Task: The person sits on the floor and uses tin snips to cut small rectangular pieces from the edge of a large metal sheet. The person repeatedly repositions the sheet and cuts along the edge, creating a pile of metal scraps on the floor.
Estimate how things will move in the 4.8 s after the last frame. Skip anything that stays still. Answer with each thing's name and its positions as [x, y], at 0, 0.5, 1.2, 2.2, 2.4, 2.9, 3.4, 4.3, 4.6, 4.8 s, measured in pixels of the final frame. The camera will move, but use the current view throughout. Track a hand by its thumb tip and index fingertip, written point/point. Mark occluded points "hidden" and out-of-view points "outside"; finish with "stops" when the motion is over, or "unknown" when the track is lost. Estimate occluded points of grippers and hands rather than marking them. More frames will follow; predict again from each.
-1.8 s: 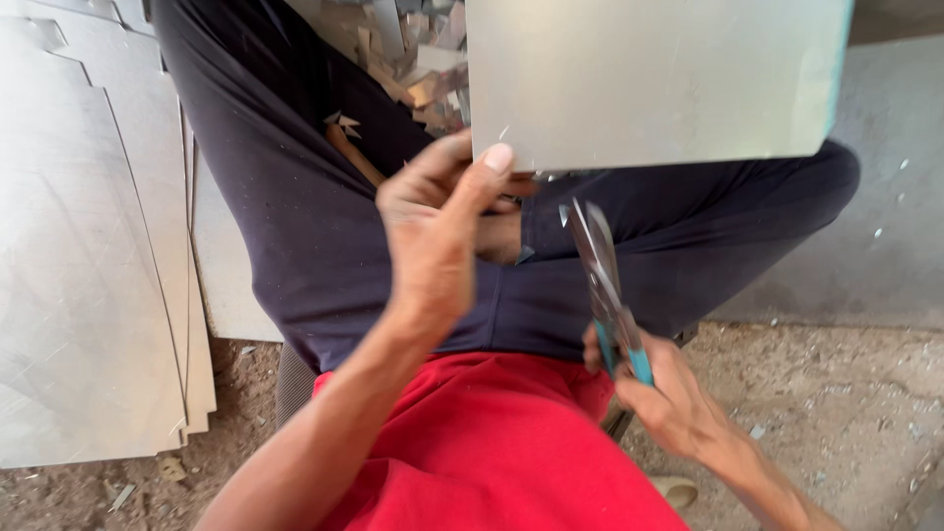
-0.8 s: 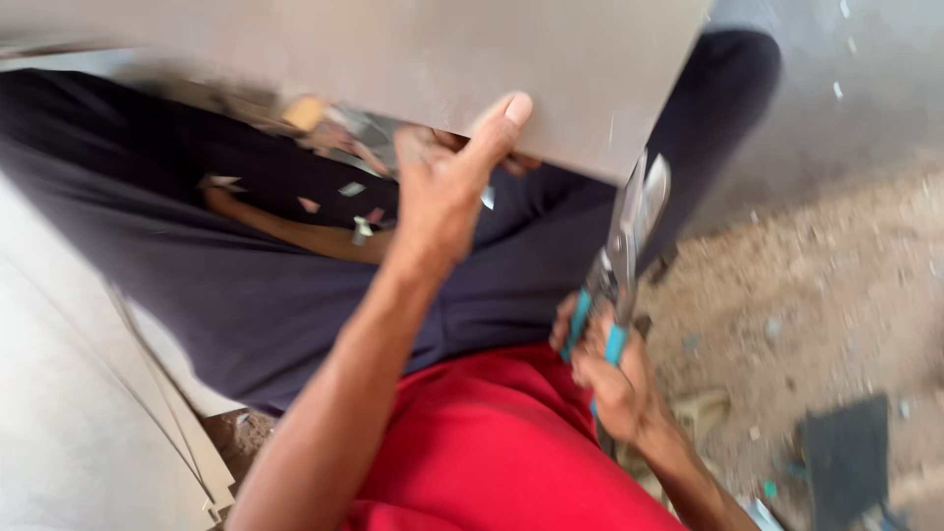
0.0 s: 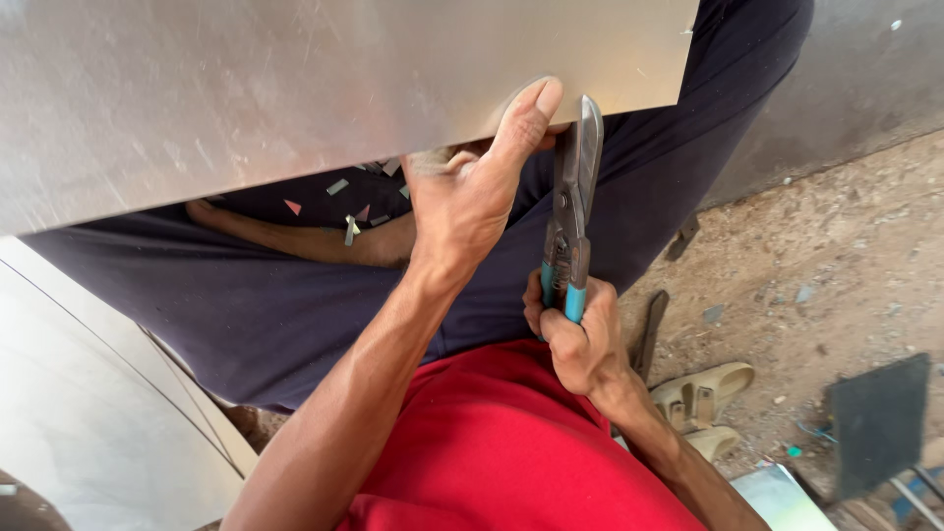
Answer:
tin snips with teal handles: [571, 218] [536, 270] [491, 246] [587, 233] [584, 237] [577, 211] [568, 269] [570, 249] [599, 244] [564, 247]
rectangular metal sheet: [339, 81] outside outside outside [283, 25] [256, 82] [281, 65] [306, 40] outside outside
left hand: [547, 108]/[541, 94] [252, 238]/[244, 206] [317, 245]/[322, 235] [306, 116]/[322, 83] [522, 122]/[518, 110] [567, 140]/[552, 116] [534, 125]/[523, 120] [565, 145]/[533, 112] [359, 167]/[362, 157] [357, 203]/[357, 197]
right hand: [553, 319]/[530, 305] [583, 373]/[533, 317] [526, 325]/[523, 316] [586, 326]/[563, 314] [552, 333]/[528, 283] [551, 322]/[529, 290] [561, 372]/[531, 314] [574, 342]/[550, 310] [623, 339]/[592, 302] [613, 339]/[586, 298]

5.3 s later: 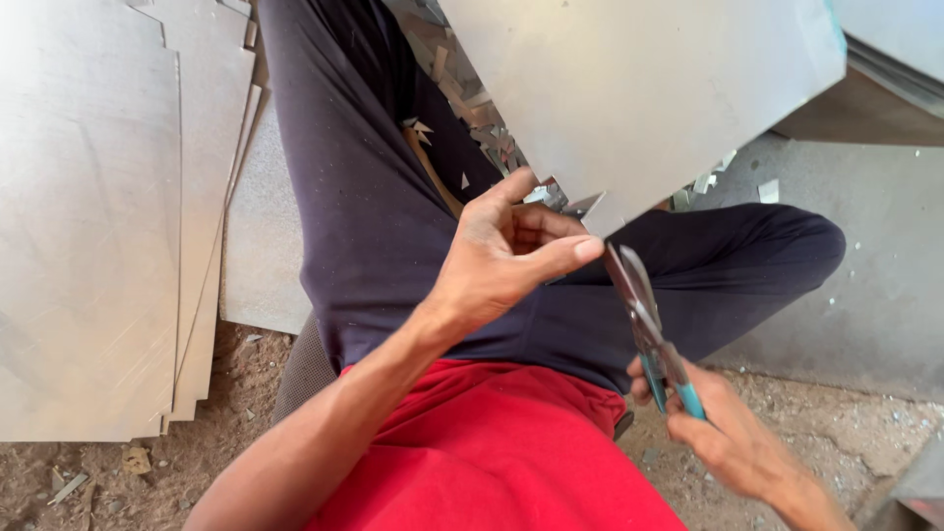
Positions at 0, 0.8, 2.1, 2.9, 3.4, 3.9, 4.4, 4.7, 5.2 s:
tin snips with teal handles: [646, 327] [636, 313] [634, 316] [581, 202] [577, 193] [658, 295] [631, 271] [647, 263] [678, 275]
rectangular metal sheet: [642, 86] [641, 68] [110, 204] stops
rectangular metal sheet: [900, 32] [900, 32] outside outside outside outside [715, 88] [710, 100] [667, 107]
left hand: [580, 242]/[568, 185] [533, 35]/[546, 69] [568, 78]/[582, 51] [421, 149]/[361, 155] [419, 162]/[350, 172] [494, 1]/[514, 55] [586, 167]/[591, 155] [587, 161]/[592, 149] [633, 56]/[616, 131]
right hand: [664, 420]/[632, 361] [668, 411]/[661, 402] [636, 382]/[615, 361] [648, 266]/[599, 238] [647, 232]/[635, 225] [657, 360]/[646, 359] [639, 361]/[606, 322] [674, 342]/[653, 323] [701, 345]/[682, 324]

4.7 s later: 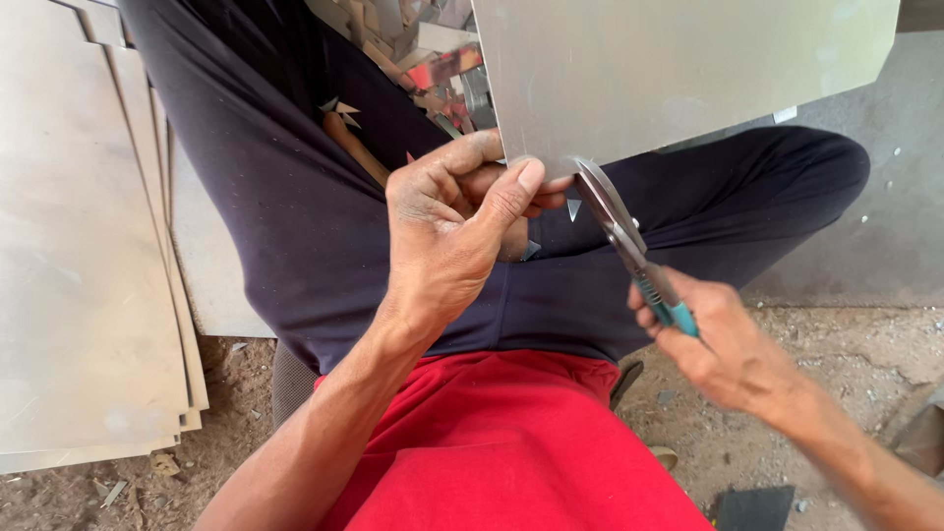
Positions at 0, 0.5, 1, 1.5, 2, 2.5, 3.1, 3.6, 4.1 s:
tin snips with teal handles: [631, 251] [668, 258] [662, 266] [624, 305] [595, 270] [608, 272] [650, 305] [637, 288] [640, 285]
rectangular metal sheet: [679, 66] [650, 89] [537, 91] [508, 86] [545, 73] [542, 76] [549, 83] [579, 62] [601, 58]
left hand: [529, 176]/[538, 154] [560, 49]/[560, 133] [685, 168]/[682, 151] [632, 143]/[620, 140] [490, 219]/[437, 105] [486, 224]/[467, 131] [509, 188]/[501, 186] [683, 215]/[671, 199] [668, 184]/[652, 186]
right hand: [664, 339]/[643, 314] [697, 336]/[676, 311] [632, 360]/[612, 320] [627, 389]/[599, 353] [653, 374]/[589, 299] [649, 346]/[634, 340] [647, 376]/[628, 369] [595, 377]/[580, 314] [667, 343]/[654, 345]

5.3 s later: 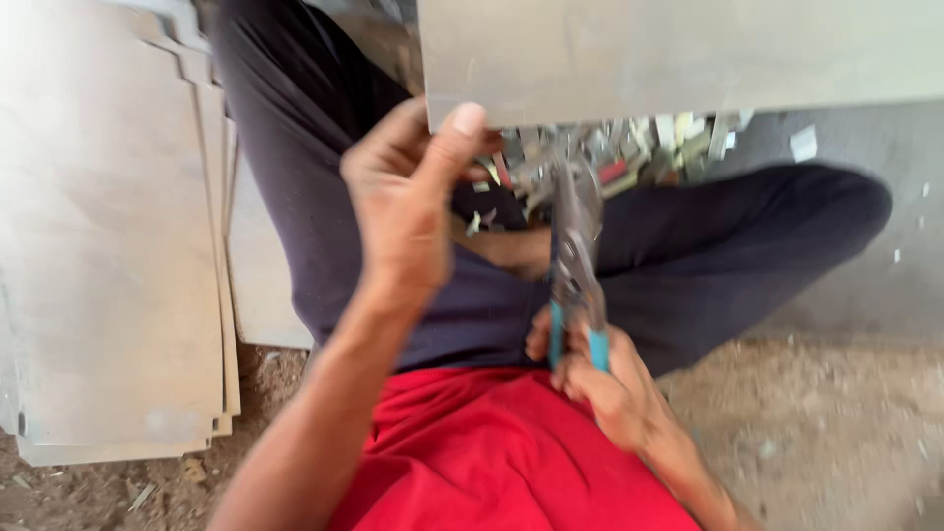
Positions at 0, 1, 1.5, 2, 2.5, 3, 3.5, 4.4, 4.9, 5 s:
tin snips with teal handles: [575, 268] [614, 284] [637, 290] [631, 282] [613, 275] [634, 248] [637, 248] [584, 206] [572, 241] [573, 244]
rectangular metal sheet: [679, 52] [532, 81] [541, 111] [520, 109] [515, 64] [532, 51] [537, 41] [539, 33] [552, 64] [558, 76]
left hand: [478, 112]/[492, 107] [558, 132]/[554, 184] [640, 207]/[639, 202] [623, 219]/[624, 220] [575, 133]/[567, 156] [523, 165]/[483, 125] [532, 197]/[476, 123] [459, 167]/[407, 95] [513, 165]/[468, 97] [521, 165]/[475, 94]
right hand: [572, 369]/[537, 329] [610, 367]/[582, 323] [605, 378]/[583, 312] [597, 357]/[579, 339] [634, 335]/[632, 323] [654, 332]/[623, 293] [676, 330]/[630, 286] [638, 277]/[607, 262] [589, 349]/[554, 295] [588, 335]/[558, 287]

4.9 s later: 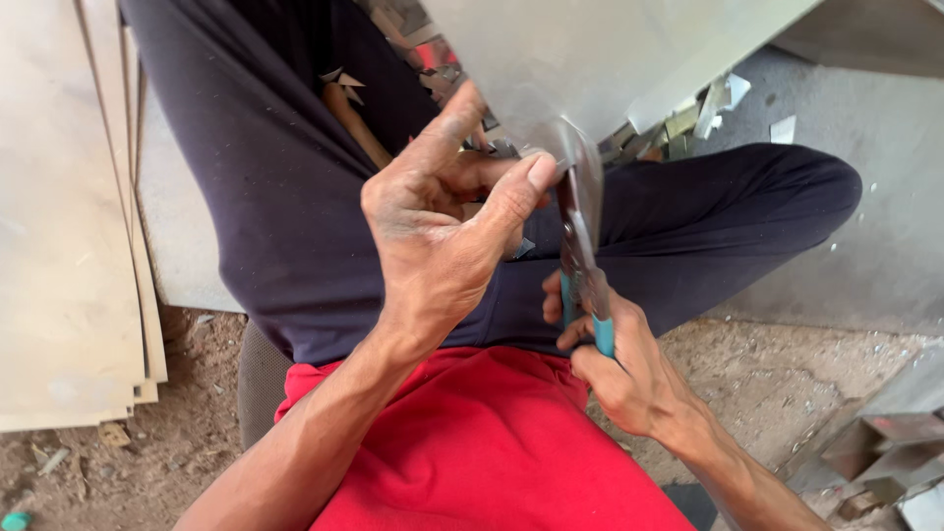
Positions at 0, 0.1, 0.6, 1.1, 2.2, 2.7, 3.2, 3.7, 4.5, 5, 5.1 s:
tin snips with teal handles: [581, 248] [582, 251] [599, 278] [612, 307] [639, 321] [633, 327] [630, 318] [575, 304] [641, 287] [358, 292] [383, 294]
rectangular metal sheet: [605, 59] [608, 75] [620, 54] [634, 8] [677, 125] [632, 131] [696, 157] [766, 178] outside [73, 247] outside
left hand: [540, 176]/[493, 83] [549, 177]/[501, 80] [578, 185]/[573, 102] [615, 160]/[588, 141] [705, 260]/[697, 255] [690, 259]/[680, 243] [670, 229]/[659, 210] [548, 238]/[541, 204] outside/[430, 58] outside outside
right hand: [587, 367]/[553, 303] [588, 353]/[559, 295] [603, 368]/[583, 353] [607, 378]/[588, 366] [605, 402]/[590, 355] [595, 406]/[584, 374] [596, 391]/[577, 371] [594, 401]/[566, 356] [622, 341]/[625, 340] [431, 365]/[426, 364] [449, 360]/[444, 358]

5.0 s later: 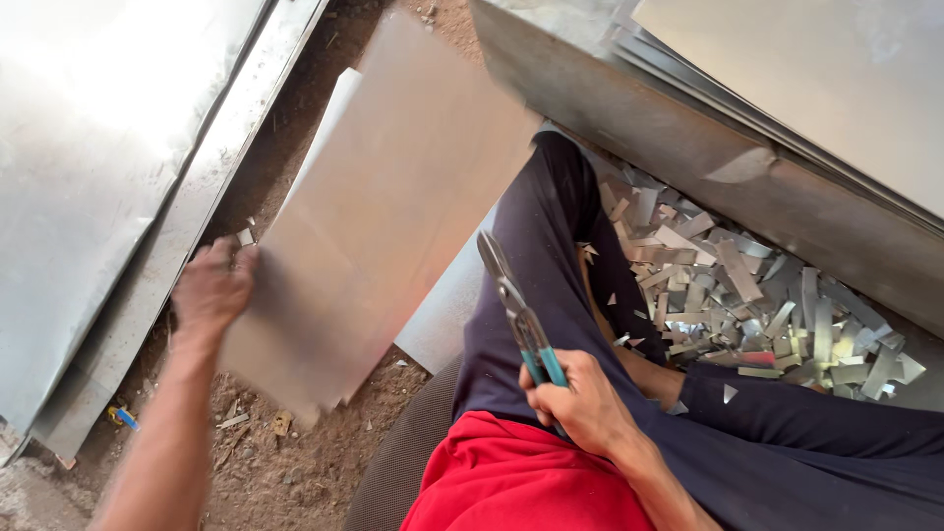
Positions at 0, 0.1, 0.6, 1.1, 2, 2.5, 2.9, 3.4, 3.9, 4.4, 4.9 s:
tin snips with teal handles: [519, 313] [531, 326] [658, 361] [682, 355] [648, 311] [731, 390] [741, 386] [725, 413] [734, 416] [736, 415] [666, 384]
rectangular metal sheet: [376, 221] [403, 184] stops
rectangular metal sheet: [819, 74] [819, 74] [819, 74] [844, 115] [770, 143] [694, 191] [683, 192] [664, 159] [752, 187] [732, 235] [675, 170]
left hand: [257, 250]/[235, 245] [317, 239]/[281, 202] [660, 84]/[656, 1] [651, 146]/[653, 145] [654, 95]/[609, 159] [768, 291]/[772, 291] [756, 301]/[757, 301] [806, 283]/[788, 287] [772, 266]/[766, 272] [788, 351]/[788, 349] [619, 212]/[611, 186]
right hand: [539, 392]/[533, 395] [553, 401]/[547, 402] [640, 443]/[624, 429] [663, 425]/[643, 394] [648, 377]/[637, 374] [676, 454]/[674, 397] [687, 448]/[682, 397] [724, 460]/[720, 449] [672, 471]/[664, 428] [672, 456]/[659, 427] [682, 470]/[646, 411]

